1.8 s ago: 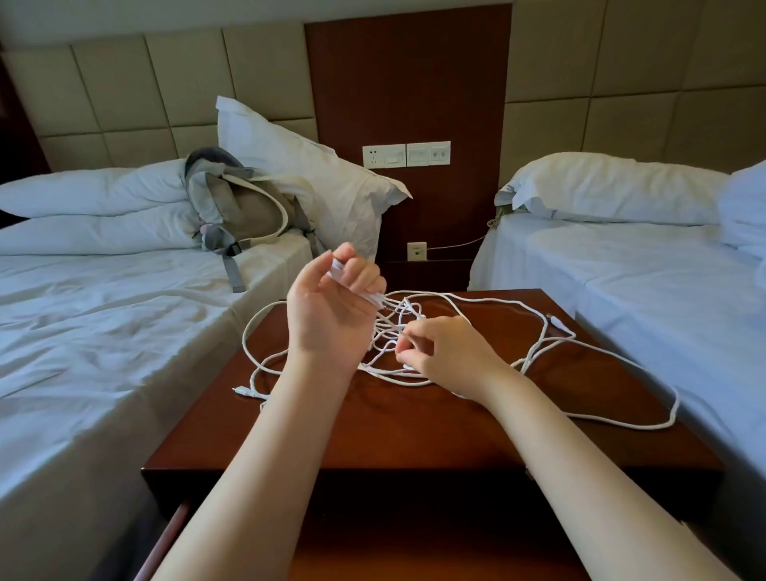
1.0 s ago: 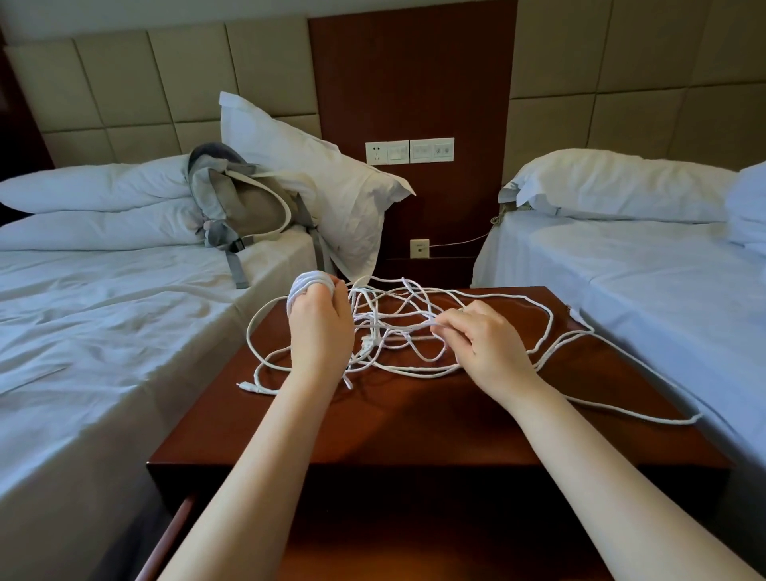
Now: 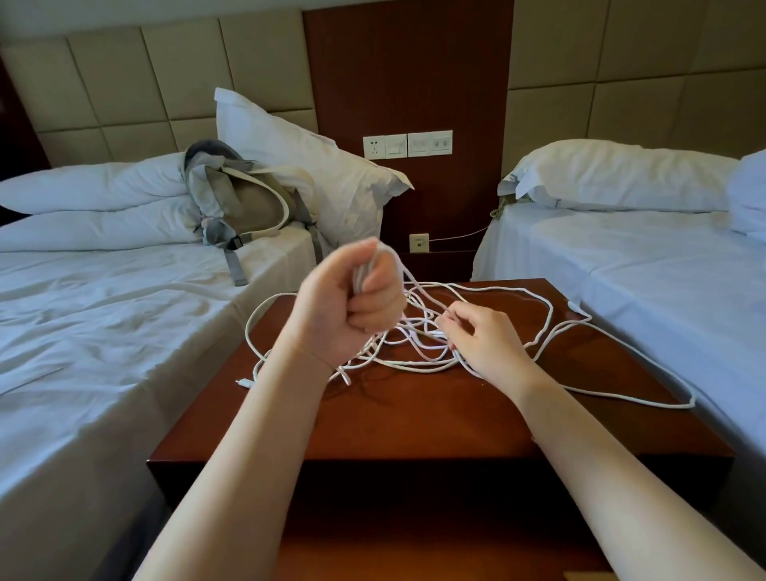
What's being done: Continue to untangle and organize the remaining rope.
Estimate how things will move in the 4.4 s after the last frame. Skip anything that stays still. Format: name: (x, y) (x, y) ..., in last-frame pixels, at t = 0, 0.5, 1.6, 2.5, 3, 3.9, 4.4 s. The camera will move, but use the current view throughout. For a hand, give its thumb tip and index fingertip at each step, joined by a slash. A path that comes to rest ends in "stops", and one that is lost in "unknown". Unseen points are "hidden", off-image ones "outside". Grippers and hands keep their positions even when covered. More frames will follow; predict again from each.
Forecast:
white charging cable: (369, 266) (324, 255) (410, 334) (360, 279) (381, 299) (398, 334) (405, 327)
left hand: (392, 245)/(375, 288) (305, 228)/(315, 234) (435, 321)/(405, 350) (371, 267)/(355, 300) (408, 281)/(375, 315) (425, 325)/(436, 349) (389, 274)/(393, 303)
right hand: (437, 318)/(449, 339) (443, 320)/(444, 343) (431, 311)/(429, 325) (465, 261)/(448, 271) (419, 267)/(397, 254) (407, 304)/(390, 317) (408, 297)/(413, 320)

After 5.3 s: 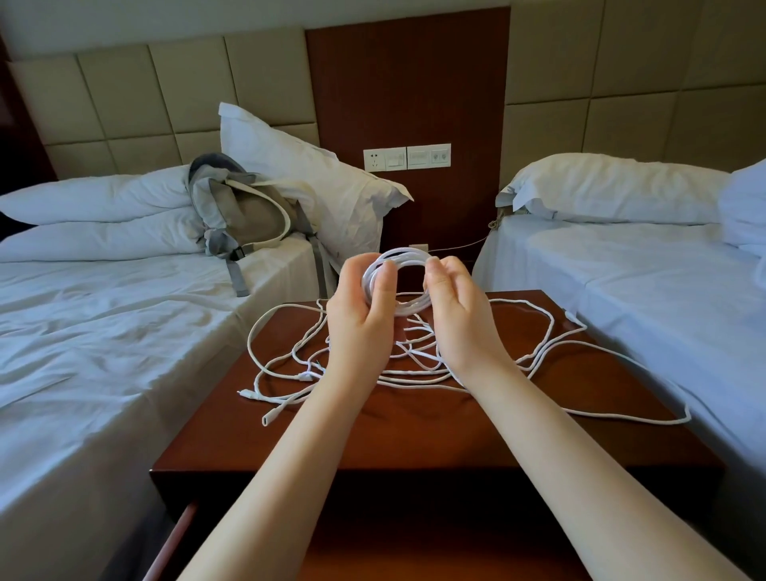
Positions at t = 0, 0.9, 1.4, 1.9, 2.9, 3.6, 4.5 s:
white charging cable: (399, 276) (365, 290) (387, 275) (488, 334) (383, 289) (440, 299) (408, 310)
left hand: (386, 260)/(395, 267) (330, 265)/(344, 301) (352, 251)/(373, 279) (470, 305)/(474, 342) (364, 284)/(374, 313) (429, 268)/(408, 294) (392, 294)/(397, 302)
right hand: (431, 257)/(420, 285) (379, 311)/(385, 339) (399, 318)/(417, 346) (467, 259)/(484, 289) (402, 314)/(406, 339) (430, 307)/(437, 330) (415, 304)/(422, 325)

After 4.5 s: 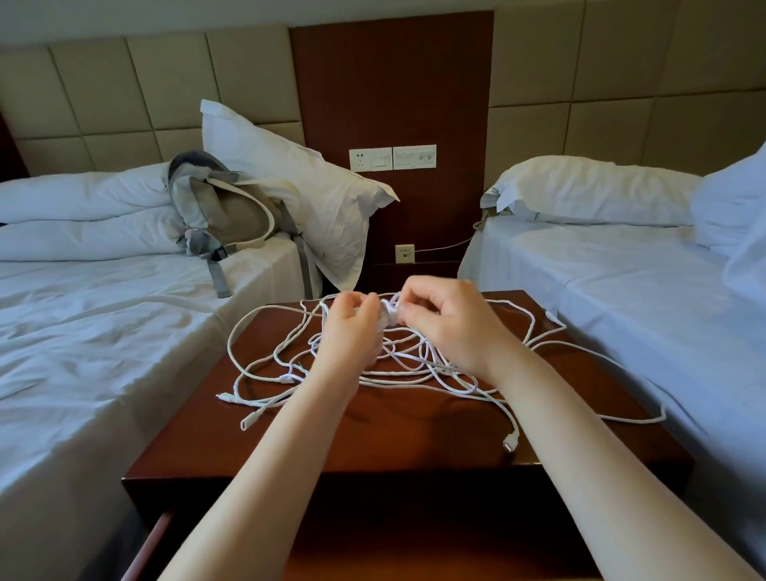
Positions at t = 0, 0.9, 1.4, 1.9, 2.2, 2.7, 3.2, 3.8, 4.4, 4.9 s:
white charging cable: (389, 311) (408, 335) (407, 341) (403, 337) (404, 335) (409, 343) (408, 341) (404, 333) (408, 334) (400, 333)
left hand: (373, 295)/(378, 303) (407, 312)/(396, 329) (400, 318)/(398, 338) (390, 311)/(394, 327) (396, 311)/(395, 323) (408, 319)/(407, 341) (402, 313)/(402, 332) (386, 303)/(393, 323) (397, 308)/(406, 323) (409, 328)/(410, 324)
right hand: (395, 305)/(402, 327) (416, 314)/(409, 312) (417, 320)/(403, 322) (412, 320)/(406, 320) (414, 323)/(410, 323) (413, 329)/(410, 328) (410, 328)/(408, 326) (414, 329)/(409, 329) (423, 335)/(411, 339) (408, 338)/(406, 324)

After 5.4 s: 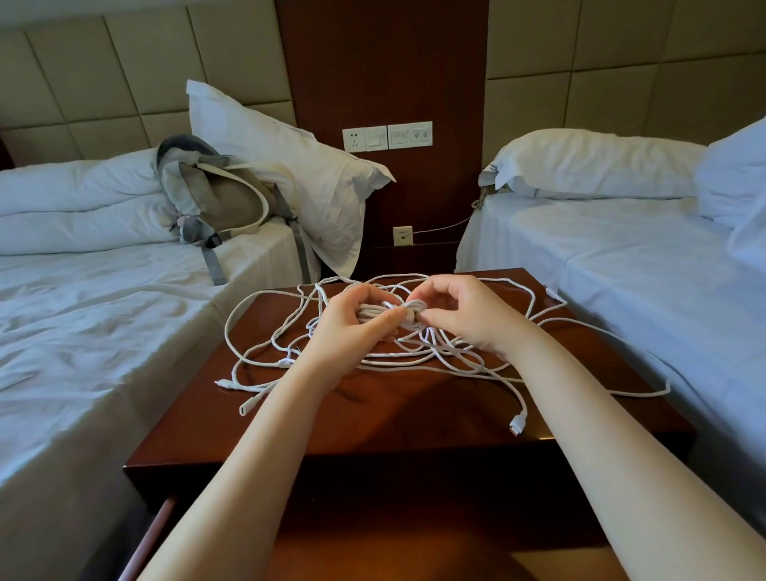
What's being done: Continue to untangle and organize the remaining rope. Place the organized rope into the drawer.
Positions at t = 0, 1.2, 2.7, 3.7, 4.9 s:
white charging cable: (396, 314) (396, 310) (398, 307) (356, 327) outside
left hand: (405, 309)/(401, 306) (410, 303)/(396, 304) (388, 292)/(386, 299) (339, 287)/(347, 299) (160, 503)/(133, 547)
right hand: (413, 312)/(402, 304) (410, 313)/(403, 302) (421, 302)/(414, 288) (386, 270)/(373, 273) (236, 558)/(245, 534)

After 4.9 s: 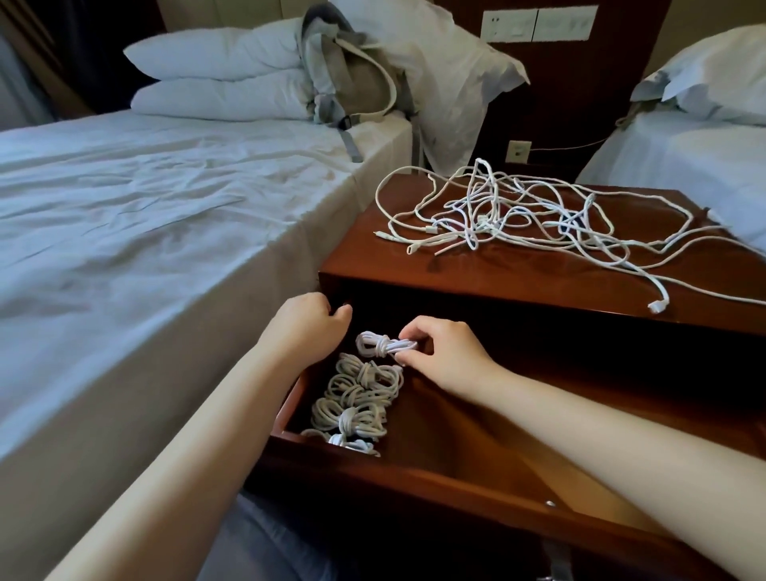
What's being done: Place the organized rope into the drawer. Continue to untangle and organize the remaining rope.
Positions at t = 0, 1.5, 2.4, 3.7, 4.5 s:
white charging cable: (383, 345) (490, 339) stops
white charging cable: hidden hidden (615, 293) (655, 245) (582, 250)
left hand: (347, 300)/(326, 325) (517, 210)/(515, 213) (586, 277)/(575, 276) (492, 198)/(470, 185) (510, 170)/(513, 210)
right hand: (395, 352)/(399, 340) (594, 227)/(582, 218) (647, 261)/(641, 264) (660, 215)/(656, 255) (587, 223)/(580, 262)

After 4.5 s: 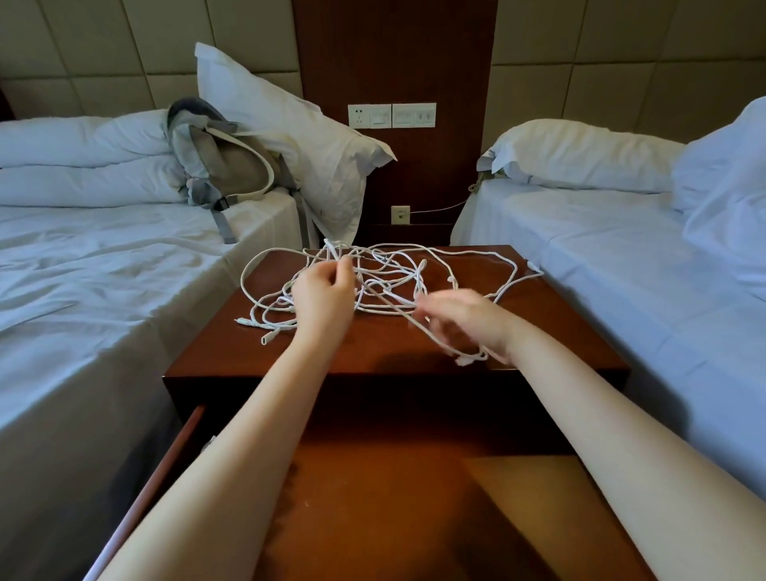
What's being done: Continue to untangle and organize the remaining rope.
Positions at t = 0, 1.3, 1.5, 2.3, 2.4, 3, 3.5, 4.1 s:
white charging cable: (413, 319) (447, 226) (394, 213) (393, 247) (407, 229) (417, 270) (372, 259) (353, 238)
left hand: (342, 254)/(351, 289) (435, 263)/(438, 280) (401, 226)/(413, 248) (364, 199)/(376, 212) (366, 215)/(375, 222) (419, 285)/(409, 291) (370, 219)/(371, 222) (344, 239)/(364, 248)
right hand: (410, 296)/(412, 331) (470, 209)/(448, 225) (442, 265)/(427, 261) (379, 258)/(385, 265) (396, 237)/(396, 249) (410, 238)/(421, 223) (375, 272)/(386, 302) (401, 238)/(399, 250)

